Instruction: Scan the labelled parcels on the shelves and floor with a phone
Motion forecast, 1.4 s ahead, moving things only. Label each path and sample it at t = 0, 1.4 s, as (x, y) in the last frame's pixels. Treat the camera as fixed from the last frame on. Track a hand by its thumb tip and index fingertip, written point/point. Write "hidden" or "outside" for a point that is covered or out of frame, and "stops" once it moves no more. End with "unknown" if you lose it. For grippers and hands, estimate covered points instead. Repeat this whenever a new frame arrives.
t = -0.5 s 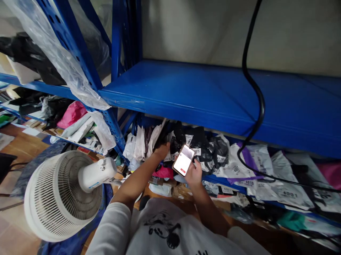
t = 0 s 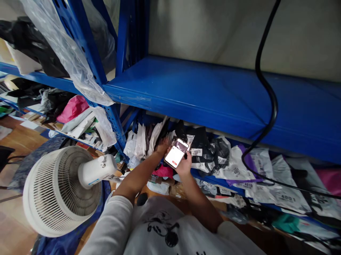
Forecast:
smartphone: (176, 153) (183, 148)
left hand: (170, 149)/(170, 145) (169, 157)/(169, 154)
right hand: (186, 151)/(177, 147) (184, 144)/(181, 143)

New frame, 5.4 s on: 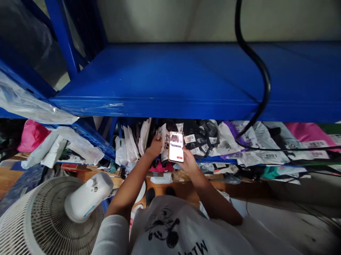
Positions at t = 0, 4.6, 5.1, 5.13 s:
smartphone: (176, 147) (181, 150) (174, 144) (171, 142)
right hand: (181, 149)/(177, 143) (184, 161)/(183, 143) (178, 150)/(176, 140) (176, 148)/(175, 138)

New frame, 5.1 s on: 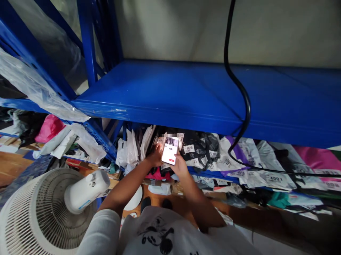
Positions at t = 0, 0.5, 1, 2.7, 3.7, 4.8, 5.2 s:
smartphone: (170, 149) (169, 147) (172, 158) (162, 161) (185, 167) (185, 163) (185, 163)
small dark parcel with shipping label: hidden (163, 151) (156, 148) hidden (157, 147) (165, 150) (165, 150)
right hand: (174, 156)/(174, 147) (175, 151)/(171, 144) (174, 160)/(172, 153) (160, 167)/(160, 152) (179, 176)/(182, 157) (186, 173)/(186, 156) (189, 174)/(187, 156)

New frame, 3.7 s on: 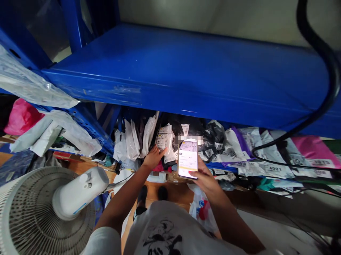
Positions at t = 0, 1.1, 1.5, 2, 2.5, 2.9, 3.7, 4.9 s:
smartphone: (188, 159) (190, 156) (190, 156) (188, 155) (182, 153) (161, 149) hidden (244, 82)
large black parcel with white label: (158, 130) hidden hidden hidden (158, 132) (164, 129) (164, 138) (160, 132)
small dark parcel with shipping label: (166, 141) (180, 145) stops
left hand: (159, 154)/(166, 149) (162, 151)/(166, 142) (164, 150)/(165, 143) (166, 147)/(166, 133) (158, 148)/(159, 145) (156, 150)/(156, 143) (161, 158)/(154, 150) (158, 152)/(154, 145)
right hand: (189, 172)/(190, 150) (197, 169)/(196, 150) (201, 170)/(197, 150) (200, 171)/(195, 151) (191, 163)/(187, 149) (165, 146)/(159, 145) unknown

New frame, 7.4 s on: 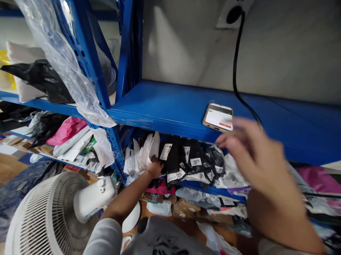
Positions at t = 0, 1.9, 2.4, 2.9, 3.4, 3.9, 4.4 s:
smartphone: (218, 118) (161, 157) (160, 156) (166, 158) (175, 161) (173, 160) (164, 156)
right hand: (207, 140)/(212, 129) (166, 154)/(165, 150) (165, 154)/(164, 149) (165, 169)/(170, 151) (176, 170)/(179, 153) (171, 174)/(176, 154) (164, 162)/(169, 151)

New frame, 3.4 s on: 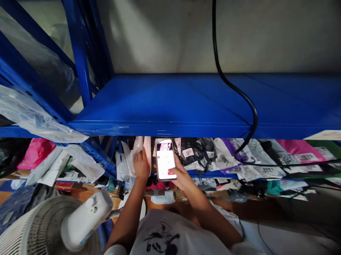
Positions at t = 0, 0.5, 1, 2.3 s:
smartphone: (166, 159) (163, 159) (155, 155) (160, 156)
right hand: (168, 171)/(169, 150) (163, 177)/(166, 152) (155, 162)/(159, 149) (161, 162)/(163, 150)

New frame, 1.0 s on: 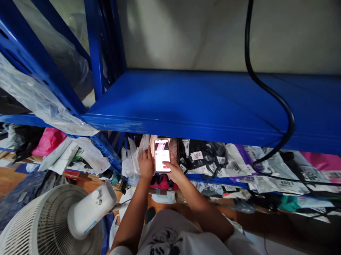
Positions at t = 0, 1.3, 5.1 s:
smartphone: (162, 155) (167, 157) (169, 159)
right hand: (162, 162)/(166, 148) (169, 163)/(171, 150) (169, 174)/(171, 150)

